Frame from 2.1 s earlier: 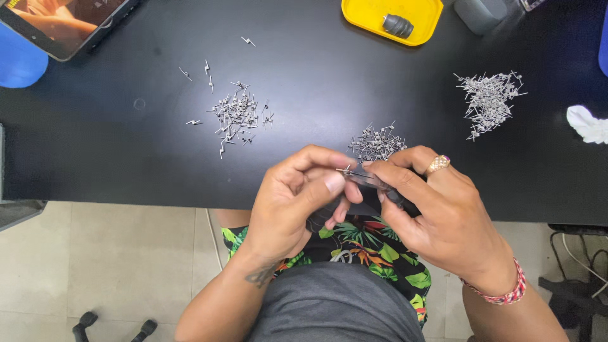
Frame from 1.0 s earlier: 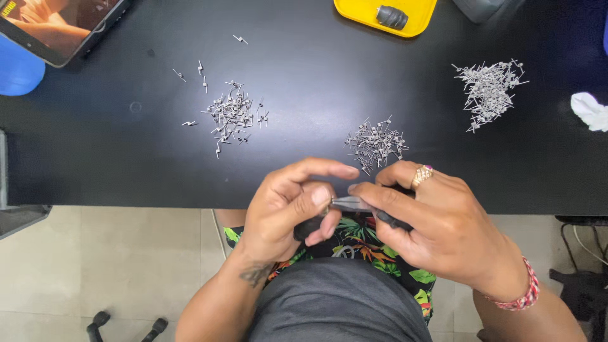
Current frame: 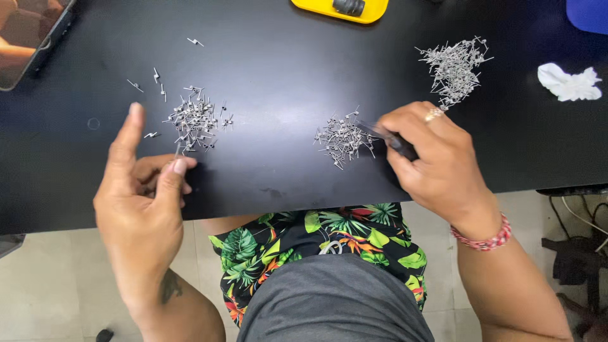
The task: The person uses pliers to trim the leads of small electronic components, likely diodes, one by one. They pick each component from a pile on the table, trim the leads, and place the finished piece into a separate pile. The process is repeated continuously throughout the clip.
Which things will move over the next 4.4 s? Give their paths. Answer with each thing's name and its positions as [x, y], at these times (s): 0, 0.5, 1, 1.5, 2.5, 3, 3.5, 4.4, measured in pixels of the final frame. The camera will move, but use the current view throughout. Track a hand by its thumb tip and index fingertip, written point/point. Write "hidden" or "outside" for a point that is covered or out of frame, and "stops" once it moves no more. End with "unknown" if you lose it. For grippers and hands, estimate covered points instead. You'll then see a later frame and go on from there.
black-handled pliers: [395, 142] [415, 129] [384, 156] [371, 181] [351, 189] [353, 193] [353, 197] [374, 140]
black hand chuck with metal pin: [158, 186] [268, 191] [303, 199] [272, 197] [265, 191] [276, 202] [283, 211] [219, 187]
small metal component with wire leads: hidden [372, 139] [341, 178] [298, 164] [303, 168] [302, 178] [302, 184] hidden
left hand: [177, 159]/[134, 109] [291, 179]/[299, 163] [328, 189]/[328, 172] [291, 171]/[297, 167] [292, 168]/[295, 172] [300, 192]/[297, 186] [292, 185]/[299, 183] [244, 166]/[246, 138]
right hand: [397, 138]/[384, 131] [380, 135]/[391, 125] [346, 178]/[364, 163] [352, 180]/[343, 164] [348, 192]/[329, 173] [349, 195]/[326, 176] [353, 199]/[329, 180] [379, 138]/[364, 133]

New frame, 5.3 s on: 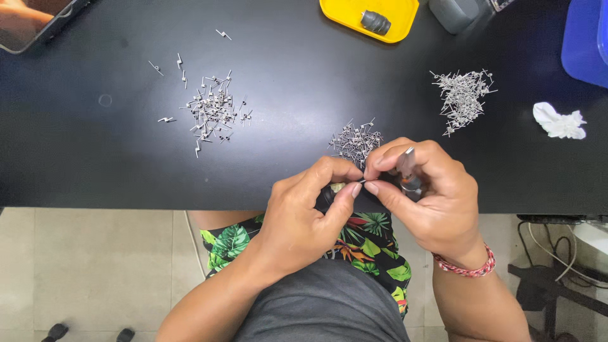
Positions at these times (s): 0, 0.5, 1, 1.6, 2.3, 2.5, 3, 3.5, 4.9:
black-handled pliers: [409, 177] [406, 183] [374, 185] [375, 188] [372, 202] [372, 208] [420, 173] [390, 171] [418, 176]
black hand chuck with metal pin: [328, 196] [312, 195] [307, 204] [295, 185] [308, 217] [308, 221] [259, 194] [252, 180] [330, 202]
small metal component with wire leads: [364, 180] [337, 163] [331, 167] [327, 161] [330, 192] [330, 199] [275, 162] hidden hidden
left hand: [355, 186]/[356, 176] [328, 168]/[333, 165] [323, 170]/[325, 168] [323, 173]/[324, 152] [325, 187]/[336, 172] [324, 195]/[332, 178] [267, 167]/[271, 161] [272, 174]/[274, 137] [360, 191]/[361, 179]
right hand: [368, 181]/[389, 175] [382, 185]/[383, 168] [370, 184]/[350, 164] [370, 190]/[356, 168] [370, 193]/[352, 186] [369, 201]/[354, 192] [414, 172]/[410, 164] [397, 162]/[381, 161] [376, 181]/[397, 170]

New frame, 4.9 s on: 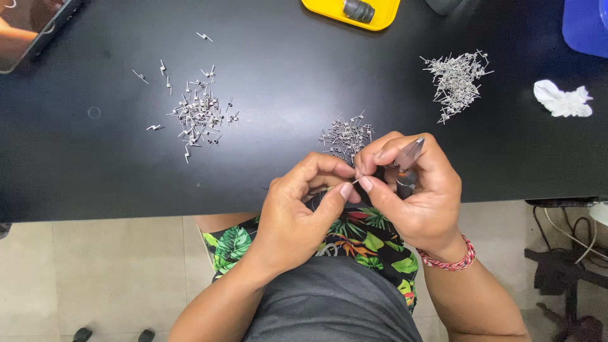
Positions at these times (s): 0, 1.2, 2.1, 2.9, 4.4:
black-handled pliers: [405, 169] [369, 186] [368, 197] [361, 206] [413, 159]
black hand chuck with metal pin: [318, 200] [289, 191] [301, 208] [278, 205] [319, 195]
small metal component with wire leads: [358, 179] [322, 165] [322, 182] [319, 195] hidden
left hand: [348, 187]/[349, 175] [321, 173]/[316, 165] [314, 187]/[314, 185] [313, 199]/[313, 196] [346, 187]/[347, 163]
right hand: [363, 176]/[383, 164] [362, 182]/[348, 162] [362, 195]/[345, 180] [363, 197]/[341, 179] [371, 175]/[388, 162]

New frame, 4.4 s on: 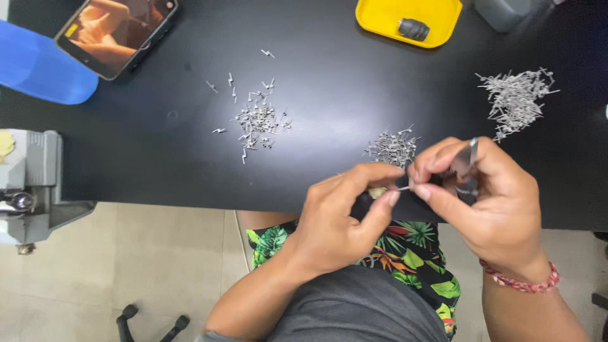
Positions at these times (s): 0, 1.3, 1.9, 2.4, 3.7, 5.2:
black-handled pliers: [465, 174] [407, 192] [408, 207] [450, 186] [473, 152] [463, 190]
black hand chuck with metal pin: [365, 201] [327, 187] [343, 220] [312, 200] [370, 197] [356, 192]
small metal component with wire leads: [411, 186] [363, 172] [362, 191] [327, 171] hidden hidden
small metal component with wire leads: hidden hidden hidden hidden [421, 162] [390, 168]
left hand: [393, 196]/[395, 173] [354, 168]/[354, 173] [357, 200]/[347, 200] [320, 176]/[325, 171] [403, 186]/[410, 169] [381, 175]/[388, 168]
right hand: [419, 186]/[437, 175] [401, 188]/[383, 172] [400, 207]/[384, 188] [436, 186]/[432, 171] [428, 157]/[448, 146] [430, 188]/[443, 170]

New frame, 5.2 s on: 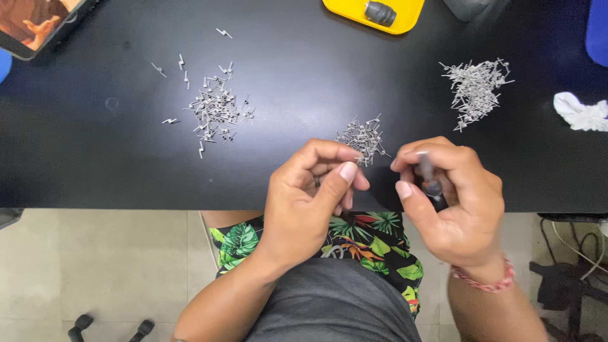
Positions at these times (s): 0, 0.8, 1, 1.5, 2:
black-handled pliers: [430, 181] [387, 182] [380, 190] [379, 196] [388, 196]
black hand chuck with metal pin: [324, 186] [310, 186] [312, 197] [312, 217] [297, 203]
small metal component with wire leads: [359, 160] [341, 159] [337, 169] [333, 178] [330, 179]
left hand: [350, 167]/[356, 160] [336, 167]/[337, 157] [331, 164]/[333, 173] [333, 191]/[320, 189] [324, 183]/[320, 150]
right hand: [398, 180]/[411, 161] [380, 180]/[361, 159] [379, 189]/[353, 171] [374, 197]/[354, 175] [385, 192]/[366, 169]

